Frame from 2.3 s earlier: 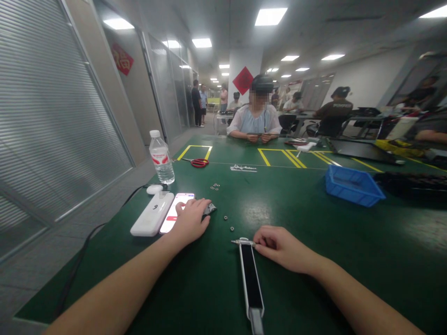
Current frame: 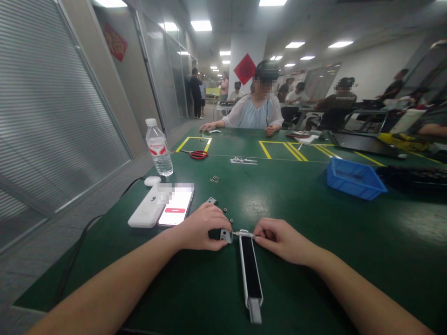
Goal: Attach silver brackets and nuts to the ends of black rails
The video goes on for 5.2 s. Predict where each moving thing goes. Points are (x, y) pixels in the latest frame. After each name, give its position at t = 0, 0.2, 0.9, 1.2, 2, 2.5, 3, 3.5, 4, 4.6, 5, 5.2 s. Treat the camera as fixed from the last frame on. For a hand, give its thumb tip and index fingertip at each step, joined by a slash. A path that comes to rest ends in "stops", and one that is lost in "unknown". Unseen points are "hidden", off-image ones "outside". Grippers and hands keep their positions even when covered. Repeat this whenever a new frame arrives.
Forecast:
silver metal bracket: (212, 201) (212, 201) (212, 201) (212, 201) (212, 201) (215, 208) (243, 224) (253, 244) (266, 228) (262, 234) (259, 237) (259, 237)
left hand: (225, 243)/(233, 237) (225, 242)/(233, 237) (229, 243)/(234, 236) (230, 243)/(233, 236) (214, 212)/(218, 196) (210, 209)/(215, 210) (231, 226)/(236, 231) (239, 243)/(245, 246) (228, 234)/(231, 233) stops
right hand: (256, 239)/(258, 243) (256, 239)/(258, 243) (255, 239)/(258, 243) (255, 238)/(257, 243) (255, 241)/(256, 242) (256, 241)/(256, 242) (257, 227)/(253, 218) (254, 246)/(250, 236) (267, 230)/(267, 222) (263, 239)/(264, 230) (259, 242)/(259, 233) (258, 240)/(256, 233)

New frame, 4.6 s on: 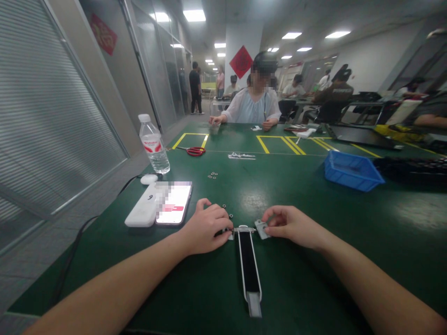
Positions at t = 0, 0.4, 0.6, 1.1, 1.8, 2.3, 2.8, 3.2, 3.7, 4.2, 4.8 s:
small silver nut: (224, 206) (224, 206) (224, 206) (224, 206) (224, 206) (224, 206) (224, 206) (221, 208) (227, 219) (229, 228) (231, 229)
left hand: (229, 232)/(232, 232) (230, 232)/(232, 232) (230, 232)/(231, 232) (231, 232)/(232, 232) (231, 231)/(231, 232) (230, 233)/(231, 232) (217, 214)/(226, 202) (216, 213)/(227, 202) (223, 222)/(233, 214) (225, 231)/(237, 225) (227, 233)/(237, 226)
right hand: (262, 234)/(263, 225) (258, 237)/(258, 228) (257, 235)/(256, 228) (258, 235)/(255, 232) (256, 233)/(257, 236) (258, 235)/(258, 235) (261, 223)/(260, 224) (263, 223)/(260, 222) (264, 223)/(260, 223) (262, 227)/(260, 230) (263, 234)/(261, 236)

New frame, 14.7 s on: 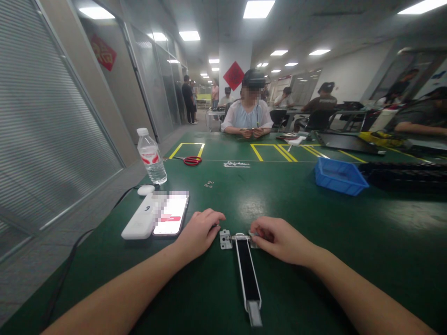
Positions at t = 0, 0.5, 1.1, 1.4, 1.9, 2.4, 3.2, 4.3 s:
small silver nut: (221, 223) (240, 240) (252, 236) stops
left hand: (216, 228)/(225, 222) (239, 243)/(239, 226) (229, 242)/(234, 240) stops
right hand: (256, 239)/(254, 240) (246, 248)/(239, 243) (257, 238)/(254, 241) (258, 239)/(255, 240) (256, 243)/(252, 241) (257, 243)/(255, 241) (254, 239)/(252, 238) (257, 243)/(255, 241)

